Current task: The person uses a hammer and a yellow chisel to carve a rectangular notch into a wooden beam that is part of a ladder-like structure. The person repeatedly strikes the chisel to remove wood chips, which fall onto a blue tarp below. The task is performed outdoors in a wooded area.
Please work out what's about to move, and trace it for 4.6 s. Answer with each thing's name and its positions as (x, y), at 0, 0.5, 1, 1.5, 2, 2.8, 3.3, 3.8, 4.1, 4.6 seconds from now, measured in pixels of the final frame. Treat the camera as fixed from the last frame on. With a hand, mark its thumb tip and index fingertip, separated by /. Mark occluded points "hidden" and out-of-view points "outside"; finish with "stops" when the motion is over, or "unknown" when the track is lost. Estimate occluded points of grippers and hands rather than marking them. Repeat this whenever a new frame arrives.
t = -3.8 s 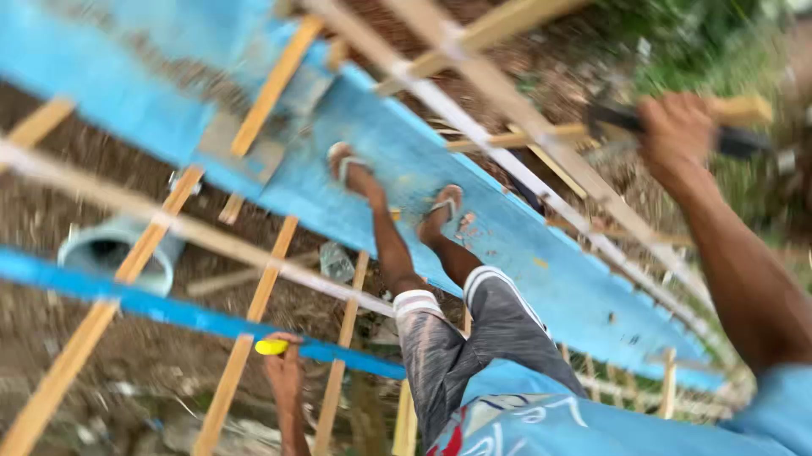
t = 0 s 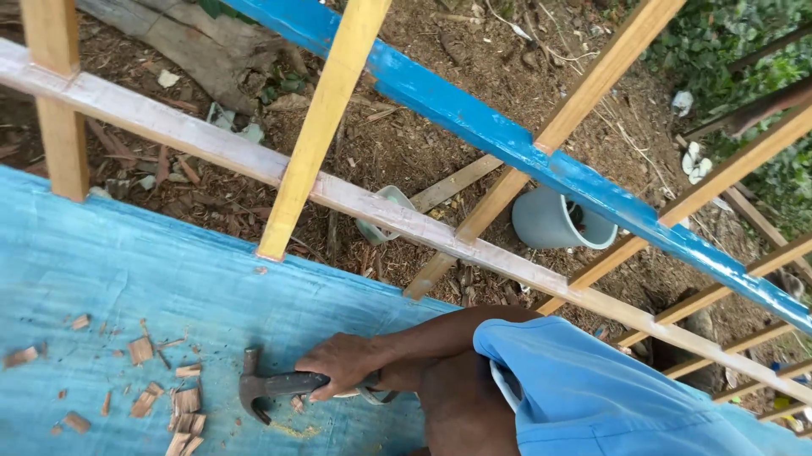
claw hammer with black handle: (289, 383) (288, 383) (291, 384) (303, 329) (184, 431) outside outside outside outside outside
right hand: (316, 398)/(291, 377) (318, 398)/(290, 372) (318, 401)/(292, 372) (305, 353)/(298, 322) (189, 450)/(177, 446) outside outside outside outside outside

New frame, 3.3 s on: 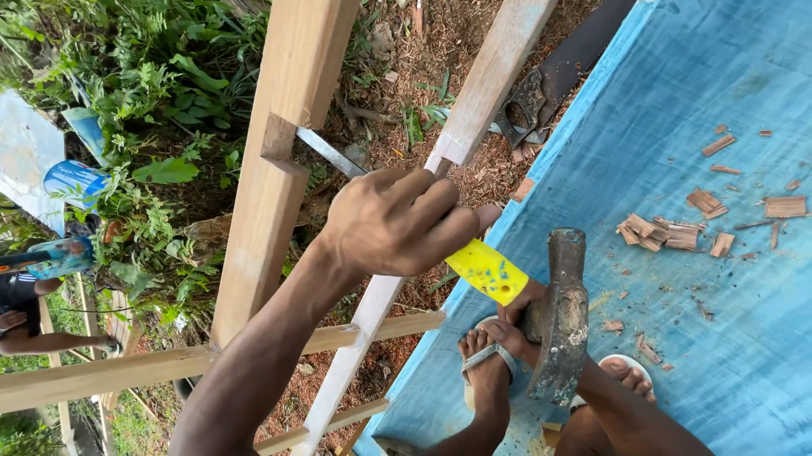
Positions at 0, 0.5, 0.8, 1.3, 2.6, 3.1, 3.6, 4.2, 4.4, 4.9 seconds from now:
claw hammer with black handle: (554, 318) (567, 314) (566, 313) (568, 317) (611, 346) (689, 392) (551, 248) (680, 312) (657, 317) (636, 324)
chisel with yellow handle: (449, 243) (446, 235) (449, 238) (451, 236) (448, 227) (436, 205) (424, 189) (481, 260) (462, 219) (453, 209)
left hand: (498, 214)/(445, 226) (504, 204)/(444, 220) (507, 204)/(444, 219) (510, 199)/(442, 217) (496, 188)/(448, 201) (475, 180)/(457, 173) (470, 170)/(446, 172) (540, 218)/(493, 238) (529, 186)/(474, 195) (516, 163)/(460, 185)
right hand: (492, 321)/(511, 319) (496, 318)/(514, 322) (491, 314)/(511, 318) (489, 320)/(517, 324) (515, 318)/(528, 312) (544, 300)/(575, 317) (521, 250)/(540, 266) (579, 288)/(600, 292) (557, 294)/(576, 298) (541, 300)/(561, 303)

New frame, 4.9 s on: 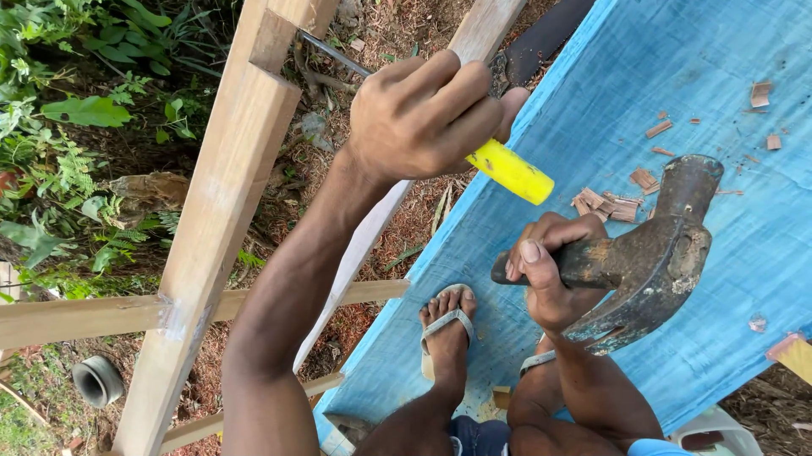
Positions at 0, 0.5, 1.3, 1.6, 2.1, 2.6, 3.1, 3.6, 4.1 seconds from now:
claw hammer with black handle: (615, 261) (619, 284) (574, 218) (559, 205) (618, 268) (601, 267) (601, 256) (607, 247) (612, 249)
chisel with yellow handle: (459, 143) (452, 149) (450, 128) (454, 128) (458, 199) (458, 160) (459, 151) (461, 148) (462, 143)
left hand: (529, 94)/(468, 118) (516, 98)/(467, 118) (507, 74)/(449, 104) (510, 75)/(451, 104) (511, 185)/(477, 178) (511, 127)/(460, 131) (493, 123)/(472, 116) (489, 121)/(477, 113) (488, 118)/(481, 104)
right hand: (530, 244)/(545, 248) (527, 258)/(545, 259) (496, 212)/(527, 200) (485, 192)/(515, 218) (518, 257)/(535, 253) (504, 255)/(520, 256) (507, 245)/(521, 247) (509, 239)/(522, 241) (512, 238)/(527, 240)

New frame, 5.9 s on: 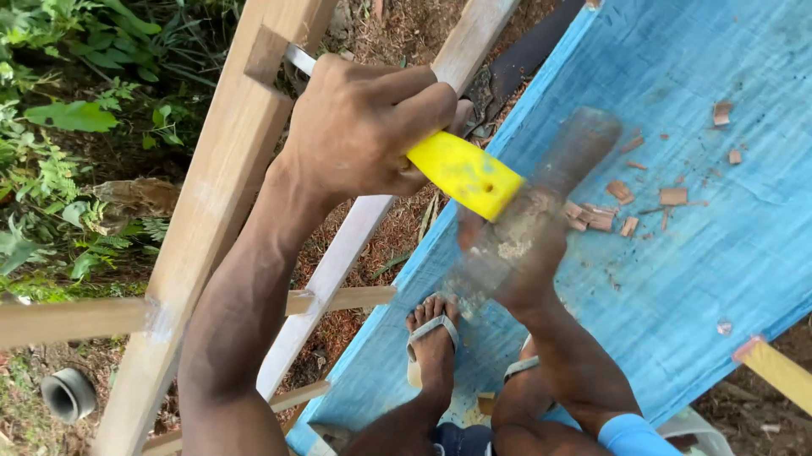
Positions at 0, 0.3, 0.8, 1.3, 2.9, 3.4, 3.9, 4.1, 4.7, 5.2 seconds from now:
claw hammer with black handle: (527, 225) (542, 217) (567, 210) (570, 211) (555, 215) (516, 251) (534, 236) (534, 232) (498, 273) (518, 266)
chisel with yellow handle: (412, 144) (429, 143) (441, 146) (448, 127) (437, 130) (403, 178) (438, 122) (437, 124) (397, 197) (406, 182)
left hand: (463, 125)/(433, 119) (482, 115)/(436, 117) (488, 104)/(445, 114) (490, 87)/(450, 94) (469, 94)/(450, 86) (458, 131)/(417, 146) (462, 88)/(446, 86) (466, 86)/(442, 84) (446, 151)/(418, 160) (447, 161)/(422, 169)
right hand: (525, 220)/(496, 200) (469, 217)/(499, 217) (485, 211)/(515, 210) (486, 215)/(508, 216) (492, 207)/(508, 219) (511, 206)/(494, 214) (465, 221)/(489, 233) (465, 221)/(491, 230) (474, 253)/(483, 255) (463, 247)/(480, 246)

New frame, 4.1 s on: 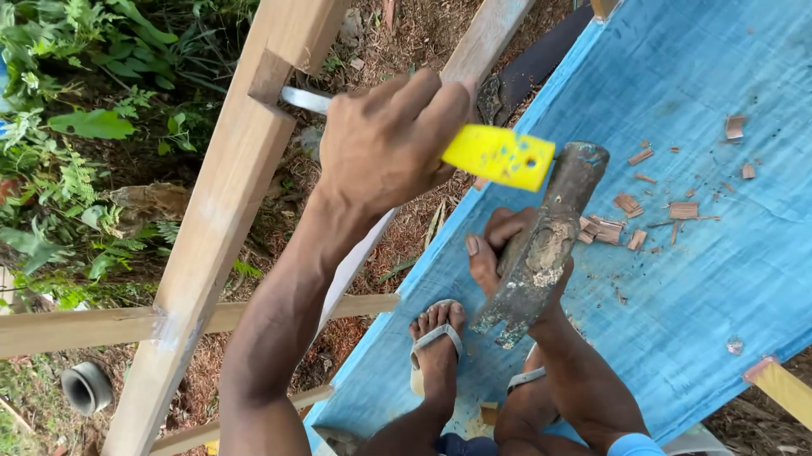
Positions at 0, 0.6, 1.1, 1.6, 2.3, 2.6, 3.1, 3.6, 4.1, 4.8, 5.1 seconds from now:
claw hammer with black handle: (539, 250) (502, 289) (523, 281) (564, 283) (542, 286) (538, 287) (558, 308) (528, 364) (547, 303) (538, 296) (537, 294)
chisel with yellow handle: (444, 141) (402, 213) (412, 196) (451, 219) (418, 213) (416, 216) (410, 217) (386, 219) (429, 245) (401, 219) (403, 219)
left hand: (474, 104)/(450, 102) (452, 169)/(424, 177) (454, 177)/(429, 184) (494, 185)/(457, 198) (466, 173)/(411, 199) (463, 173)/(408, 200) (455, 168)/(403, 199) (420, 175)/(396, 202) (494, 223)/(446, 218) (464, 191)/(404, 203) (468, 188)/(404, 201)
right hand: (471, 236)/(496, 246) (479, 268)/(488, 270) (469, 260)/(486, 259) (485, 271)/(497, 269) (477, 288)/(485, 268) (475, 286)/(483, 268) (481, 282)/(496, 273) (465, 269)/(484, 289) (485, 318)/(488, 275) (471, 289)/(485, 272) (468, 289)/(481, 271)

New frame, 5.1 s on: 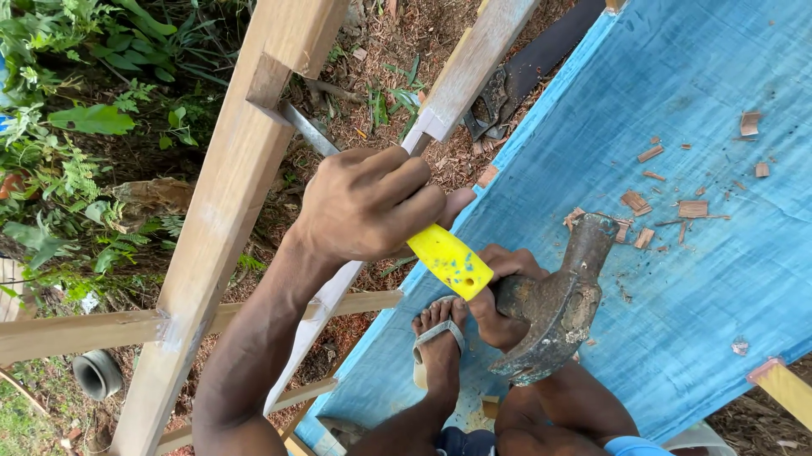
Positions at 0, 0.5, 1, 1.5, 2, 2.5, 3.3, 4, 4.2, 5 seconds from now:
claw hammer with black handle: (543, 301) (536, 300) (563, 366) (491, 331) (496, 272) (522, 285) (496, 274) (510, 275) (589, 347) (524, 251)
chisel with yellow handle: (407, 228) (409, 228) (397, 225) (382, 221) (413, 206) (411, 213) (389, 203) (414, 197) (409, 189) (423, 185)
left hand: (474, 197)/(409, 210) (475, 195)/(412, 207) (461, 179)/(401, 205) (445, 178)/(401, 204) (448, 179)/(423, 190) (452, 178)/(424, 196) (442, 169)/(418, 189) (464, 173)/(429, 178) (464, 157)/(426, 173) (473, 140)/(426, 160)
right hand: (473, 295)/(486, 276) (469, 296)/(484, 275) (481, 300)/(499, 303) (470, 288)/(493, 301) (453, 264)/(475, 244) (468, 267)/(484, 267) (491, 242)/(493, 269) (508, 253)/(498, 271) (529, 317)/(534, 321) (498, 234)/(499, 237)

